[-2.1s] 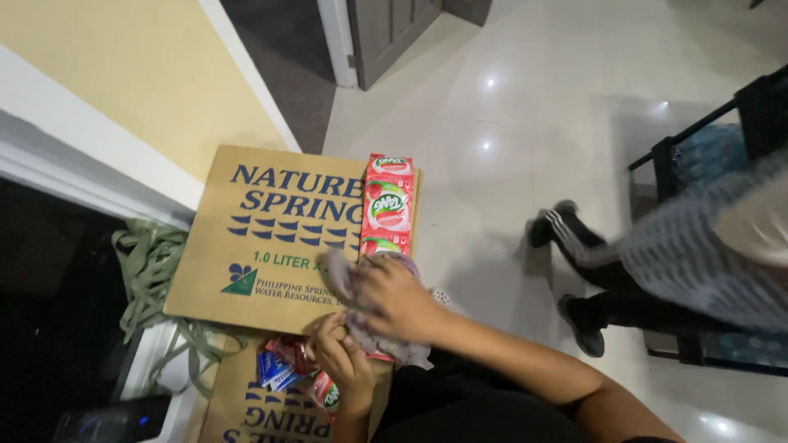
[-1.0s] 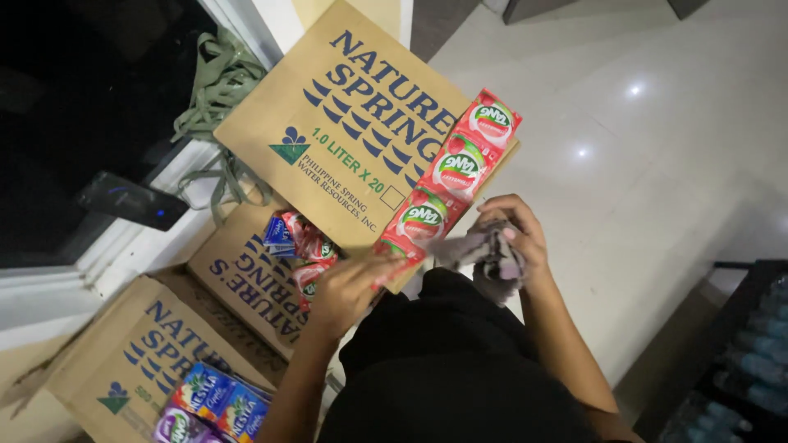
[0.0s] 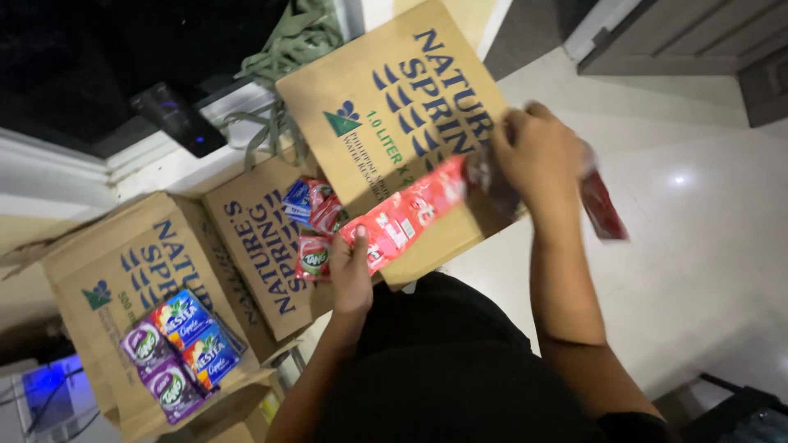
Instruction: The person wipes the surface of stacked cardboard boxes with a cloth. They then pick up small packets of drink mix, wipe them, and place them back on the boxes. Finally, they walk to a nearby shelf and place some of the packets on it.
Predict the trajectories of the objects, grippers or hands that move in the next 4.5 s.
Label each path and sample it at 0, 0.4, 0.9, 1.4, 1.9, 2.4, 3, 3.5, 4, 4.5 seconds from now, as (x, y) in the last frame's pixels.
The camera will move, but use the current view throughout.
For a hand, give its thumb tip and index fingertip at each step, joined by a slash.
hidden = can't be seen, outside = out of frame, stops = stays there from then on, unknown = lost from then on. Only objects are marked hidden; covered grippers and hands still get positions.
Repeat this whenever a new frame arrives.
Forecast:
purple-grey cloth: (495, 178) (378, 221) (361, 223) (373, 219) (480, 159) (423, 199) (448, 182) (470, 207) (454, 179) (447, 166)
long strip of red Tang packets: (449, 185) (458, 147) (434, 165) (424, 170) (436, 158) (462, 162) (449, 189) (470, 163) (445, 196) (444, 196)
left hand: (360, 232)/(368, 227) (358, 241)/(351, 227) (356, 242)/(341, 218) (357, 243)/(333, 210) (405, 212)/(413, 177) (442, 237)/(429, 214) (441, 217)/(425, 204) (468, 190)/(444, 158) (449, 207)/(423, 180) (451, 201)/(417, 172)
right hand: (501, 128)/(508, 132) (379, 236)/(367, 209) (368, 241)/(363, 216) (378, 237)/(376, 209) (481, 166)/(485, 142) (458, 188)/(445, 169) (476, 175)/(466, 161) (486, 210)/(470, 191) (475, 187)/(463, 167) (457, 183)/(440, 162)

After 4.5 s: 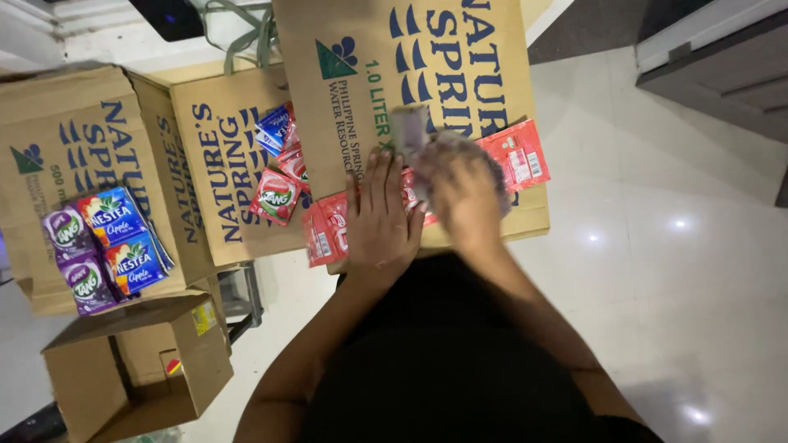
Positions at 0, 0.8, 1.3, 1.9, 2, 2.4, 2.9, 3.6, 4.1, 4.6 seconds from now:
purple-grey cloth: (437, 158) (370, 98) (376, 106) stops
long strip of red Tang packets: (416, 194) (404, 192) (414, 202) (439, 215) (441, 221) (454, 224) (447, 221) (317, 213) (335, 217) (347, 237)
left hand: (423, 203)/(395, 158) (368, 219)/(367, 181) (335, 238)/(343, 200) (345, 256)/(367, 215) (348, 256)/(372, 216) (356, 253)/(383, 214) (363, 252)/(371, 211) (239, 227)/(267, 175) (300, 222)/(316, 191) (311, 267)/(326, 217)
right hand: (436, 186)/(423, 157) (388, 173)/(377, 135) (452, 184)/(519, 164) (478, 232)/(516, 238) (488, 237)/(517, 237) (497, 241)/(515, 238) (485, 249)/(499, 242) (331, 261)/(319, 232) (337, 255)/(322, 234) (377, 271)/(396, 255)

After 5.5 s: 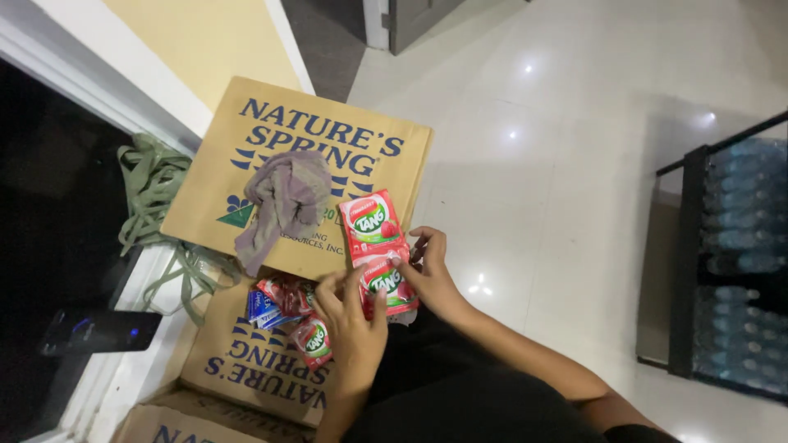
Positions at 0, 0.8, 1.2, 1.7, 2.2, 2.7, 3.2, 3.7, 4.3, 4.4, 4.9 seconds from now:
long strip of red Tang packets: (378, 252) (429, 279) (505, 317) (526, 368) (474, 352) (375, 347) outside outside outside stops
left hand: (384, 294)/(359, 264) (408, 285)/(403, 266) (492, 303)/(474, 280) (517, 344)/(520, 349) (462, 324)/(465, 327) (361, 340)/(339, 326) outside outside outside (292, 422)/(258, 416) (317, 311)/(271, 310)
right hand: (395, 261)/(413, 236) (443, 280)/(447, 257) (525, 334)/(526, 310) (540, 360)/(531, 354) (489, 345)/(488, 334) (381, 355)/(382, 345) outside outside (295, 426)/(267, 413) (303, 392)/(278, 377) (332, 309)/(316, 283)

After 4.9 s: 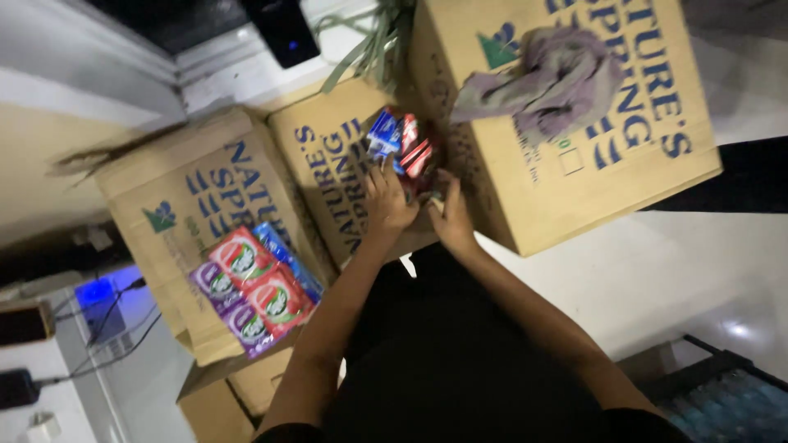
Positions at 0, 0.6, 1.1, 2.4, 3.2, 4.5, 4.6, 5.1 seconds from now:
red Tang packet: (420, 160) (430, 189) (427, 247) (349, 268) (267, 253) (299, 273) stops
folded red Tang packets: hidden hidden (418, 228) (322, 249) (342, 242) (337, 226) stops
red Tang packet: (387, 205) (387, 205) (387, 205) (387, 205) (387, 205) (387, 205) (387, 205) (365, 219)
left hand: (423, 197)/(391, 156) (428, 201)/(428, 183) (423, 254)/(417, 242) (319, 286)/(316, 261) (252, 258)/(231, 238) (288, 269)/(276, 250) (293, 270)/(282, 252) (295, 275)/(282, 256)
right hand: (430, 205)/(442, 174) (431, 218)/(459, 186) (406, 270)/(449, 238) (334, 298)/(362, 240) (328, 268)/(338, 222) (367, 258)/(367, 240) (384, 245)/(386, 231) (376, 232)/(381, 225)

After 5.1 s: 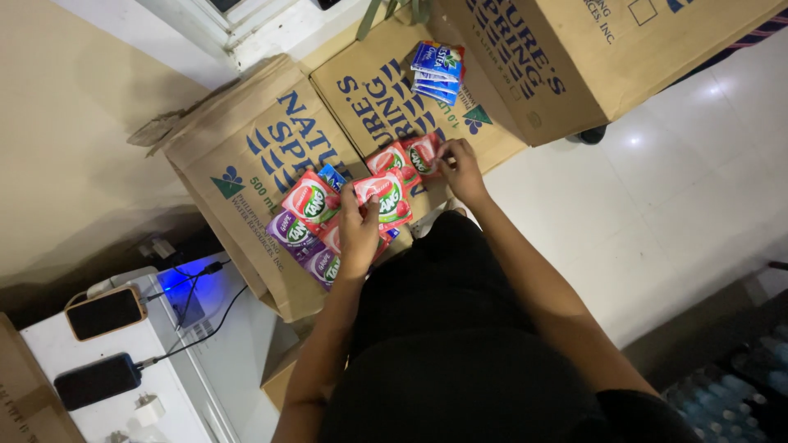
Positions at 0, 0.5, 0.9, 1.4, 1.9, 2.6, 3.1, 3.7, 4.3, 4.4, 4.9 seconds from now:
red Tang packet: (383, 201) (426, 198) (548, 224) (668, 394) outside outside outside outside outside outside outside
left hand: (376, 196)/(359, 182) (421, 192)/(415, 182) (517, 223)/(517, 213) (644, 384)/(653, 374) outside outside outside outside outside outside outside
right hand: (438, 163)/(442, 153) (456, 195)/(452, 185) (569, 236)/(567, 236) (668, 414)/(676, 396) outside outside outside outside outside outside outside

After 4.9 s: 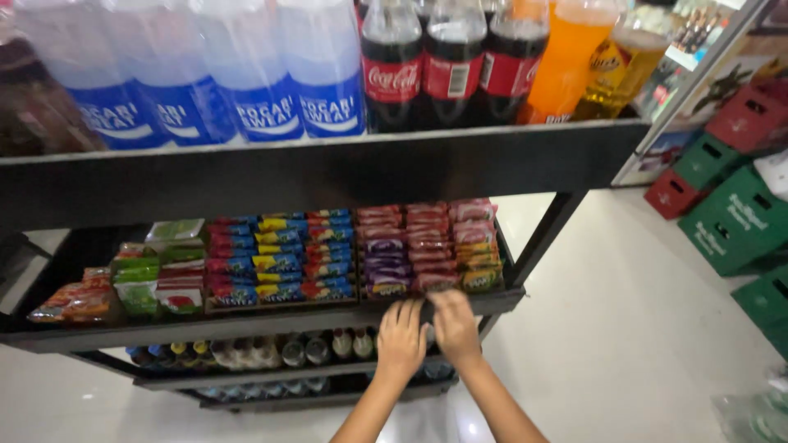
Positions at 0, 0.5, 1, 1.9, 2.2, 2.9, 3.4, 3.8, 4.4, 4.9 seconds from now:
left hand: (426, 325)/(417, 299) (422, 329)/(418, 301) (443, 347)/(435, 326) outside/(601, 441) outside outside outside outside outside outside
right hand: (436, 309)/(436, 291) (428, 316)/(425, 294) (461, 341)/(450, 321) outside outside outside outside outside outside unknown

